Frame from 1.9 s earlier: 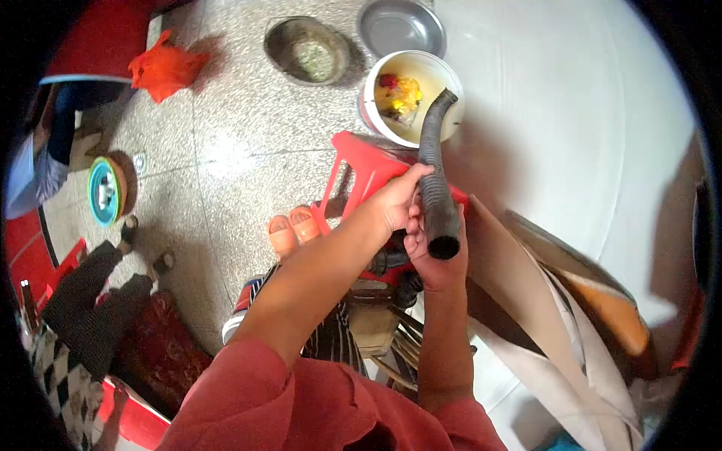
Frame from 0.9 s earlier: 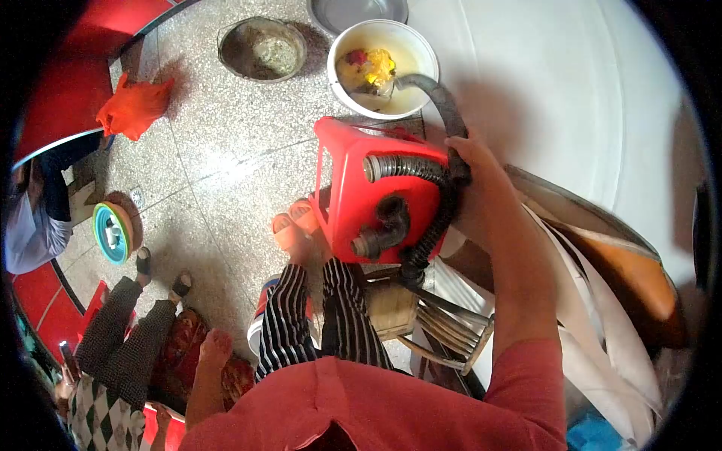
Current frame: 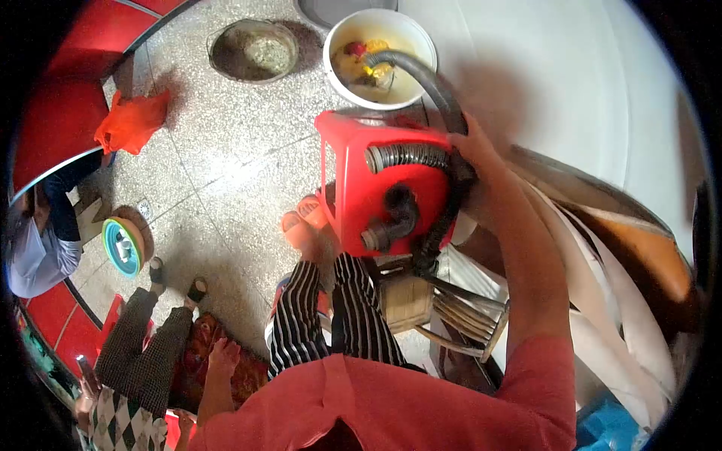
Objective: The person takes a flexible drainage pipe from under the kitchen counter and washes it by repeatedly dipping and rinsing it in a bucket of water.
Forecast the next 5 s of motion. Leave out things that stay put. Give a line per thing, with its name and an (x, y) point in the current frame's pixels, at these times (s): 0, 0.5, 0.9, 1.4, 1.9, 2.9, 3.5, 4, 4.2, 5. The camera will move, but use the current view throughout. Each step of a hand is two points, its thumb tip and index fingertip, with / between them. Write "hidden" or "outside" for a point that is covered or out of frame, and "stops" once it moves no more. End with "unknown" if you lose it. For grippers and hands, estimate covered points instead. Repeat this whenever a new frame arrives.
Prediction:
gray corrugated drainage pipe: (442, 96) (443, 103) (446, 103) (411, 104) (417, 94) (330, 109) (341, 115) (342, 118) (334, 119) (207, 314)
left hand: (221, 337)/(226, 339) (220, 337)/(225, 338) (218, 339)/(224, 338) (218, 342)/(223, 340) (219, 342)/(224, 341) (235, 342)/(238, 341) (234, 339)/(236, 339) (234, 340)/(236, 337) (237, 338)/(239, 335) (229, 352)/(228, 344)
right hand: (442, 134)/(454, 110) (444, 135)/(454, 117) (446, 130)/(461, 114) (406, 118)/(409, 110) (419, 111)/(423, 110) (296, 129)/(326, 120) (300, 144)/(316, 140) (300, 141)/(317, 138) (289, 144)/(306, 137) (277, 347)/(272, 342)

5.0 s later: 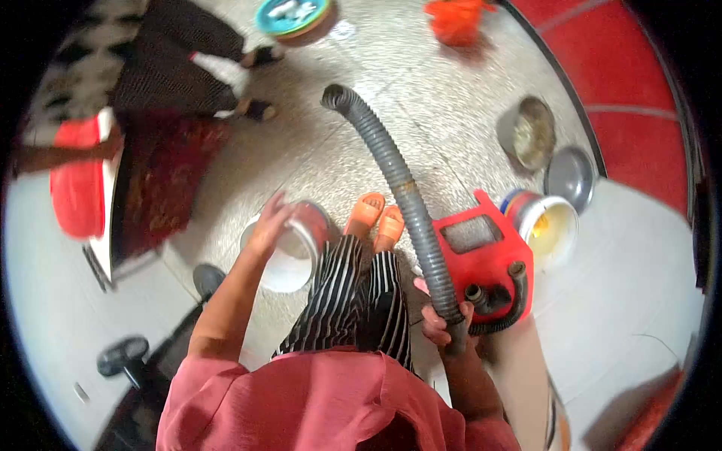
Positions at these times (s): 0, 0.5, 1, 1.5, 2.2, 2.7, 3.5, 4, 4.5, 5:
gray corrugated drainage pipe: (406, 192) (304, 253) (282, 261) (277, 261) (242, 254) (270, 267) (268, 282) (255, 270) (244, 276) (253, 269)
left hand: (291, 206)/(283, 194) (246, 239)/(232, 224) (239, 280)/(227, 279) (252, 290)/(254, 290) (273, 268)/(274, 258) (280, 283)/(277, 275) (259, 297)/(254, 290) (259, 281)/(246, 269) (251, 276)/(243, 271) (258, 270)/(249, 264)
right hand: (467, 305)/(417, 282) (410, 284)/(388, 281) (389, 215)/(373, 207) (285, 232)/(292, 207) (250, 255)/(242, 244) (272, 267)/(268, 256) (266, 279)/(261, 272) (266, 266)/(263, 256) (295, 211)/(296, 210) (235, 268)/(239, 272)

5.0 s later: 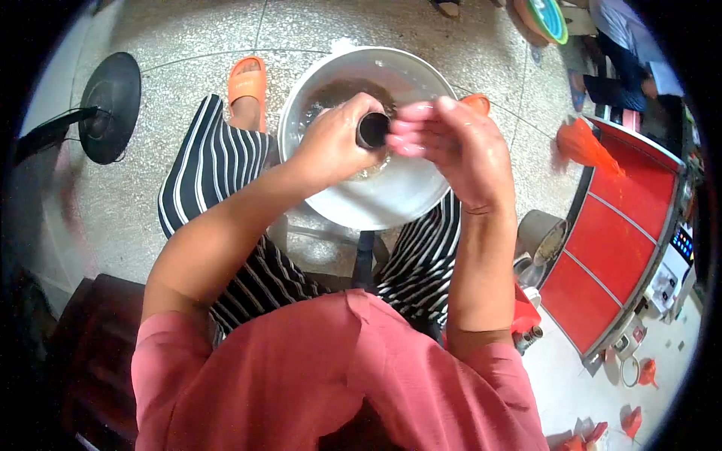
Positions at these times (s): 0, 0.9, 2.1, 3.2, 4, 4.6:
gray corrugated drainage pipe: (367, 129) (380, 159) (446, 191) (407, 175) (447, 190) (453, 189)
left hand: (385, 145)/(377, 111) (383, 177)/(390, 138) (337, 94)/(335, 75) (327, 80)/(327, 64) (333, 122)/(325, 99) (343, 124)/(332, 115)
right hand: (445, 98)/(407, 110) (394, 194)/(402, 160) (521, 187)/(522, 158) (440, 187)/(454, 170) (524, 246)/(531, 215) (528, 231)/(535, 202)

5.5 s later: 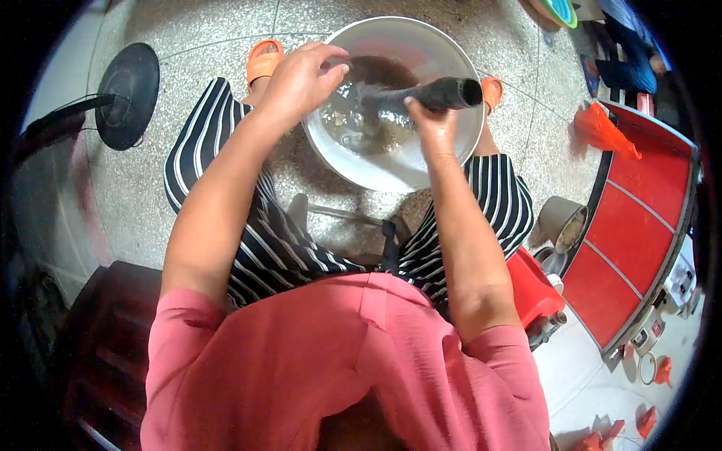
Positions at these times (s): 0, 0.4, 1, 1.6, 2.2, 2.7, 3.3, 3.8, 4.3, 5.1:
gray corrugated drainage pipe: (406, 99) (396, 97) (437, 123) (455, 124) (503, 153) (512, 174) (448, 152) (458, 127) (435, 111) (428, 79)
left hand: (344, 71)/(342, 54) (350, 67)/(349, 52) (372, 81)/(372, 63) (365, 75)/(363, 58) (368, 93)/(368, 72) (370, 99)/(341, 64) unknown
right hand: (411, 102)/(428, 86) (399, 105)/(414, 85) (445, 148)/(465, 116) (473, 135)/(488, 101) (524, 138)/(552, 115) (596, 216)/(603, 193) (531, 146)/(508, 113) (370, 134)/(380, 106) (411, 110)/(416, 100) (398, 83)/(409, 83)

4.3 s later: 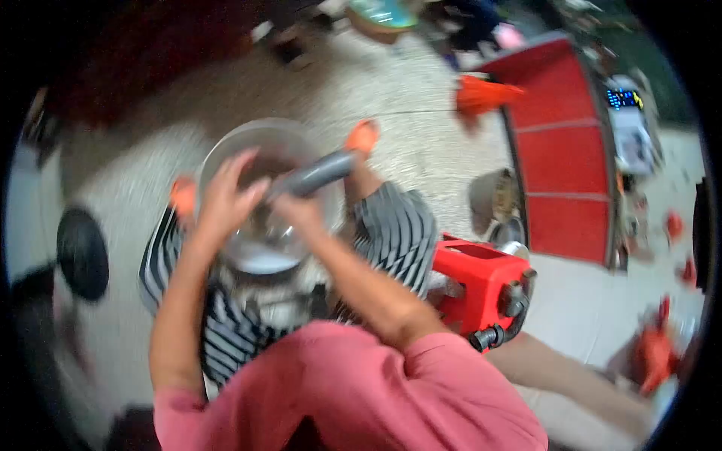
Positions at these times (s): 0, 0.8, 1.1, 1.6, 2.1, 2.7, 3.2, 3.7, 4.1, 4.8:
gray corrugated drainage pipe: (296, 184) (269, 168) (275, 167) (267, 176) (250, 172) (256, 177) (246, 182) (266, 182) (258, 172) (275, 177)
left hand: (264, 184)/(255, 153) (196, 177)/(194, 156) (201, 172)/(199, 150) (205, 168)/(199, 148) (203, 167)/(196, 150) (197, 163)/(191, 147) (195, 165)/(189, 149) (202, 163)/(195, 146) (196, 160)/(190, 142) (202, 167)/(197, 152)
right hand: (277, 194)/(279, 184) (250, 183)/(260, 177) (254, 179)/(265, 174) (252, 176)/(260, 183) (235, 183)/(240, 169) (239, 190)/(245, 175) (234, 187)/(239, 175) (257, 181)/(263, 170) (248, 180)/(253, 174) (268, 163)/(275, 150)

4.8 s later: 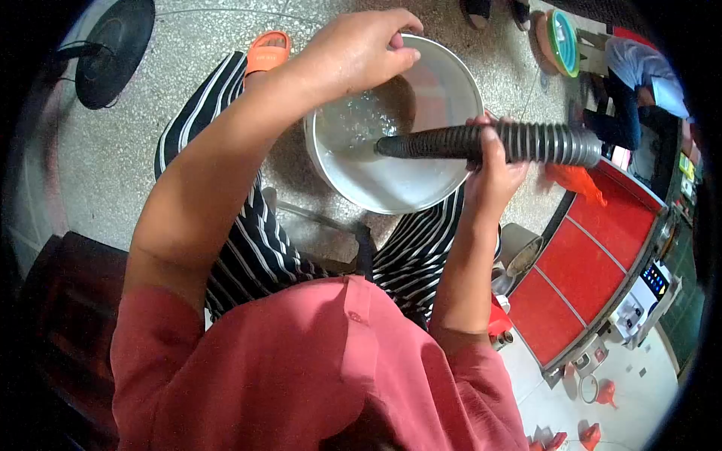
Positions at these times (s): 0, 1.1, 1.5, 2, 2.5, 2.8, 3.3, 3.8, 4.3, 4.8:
gray corrugated drainage pipe: (474, 142) (423, 124) (430, 113) (452, 117) (429, 119) (453, 137) (424, 101) (487, 131) (461, 141) (424, 101)
left hand: (413, 53)/(411, 28) (407, 56)/(406, 33) (415, 38)/(415, 14) (414, 48)/(412, 25) (409, 47)/(410, 23) (418, 77)/(421, 49) (406, 50)/(409, 30) (422, 45)/(423, 21) (411, 74)/(413, 47) (418, 47)/(419, 20)
right hand: (486, 127)/(495, 119) (404, 121)/(415, 114) (408, 105)/(423, 95) (412, 110)/(427, 100) (416, 103)/(426, 101) (431, 130)/(447, 119) (401, 94)/(421, 81) (480, 113)/(492, 107) (451, 117)/(467, 108) (414, 95)/(428, 87)

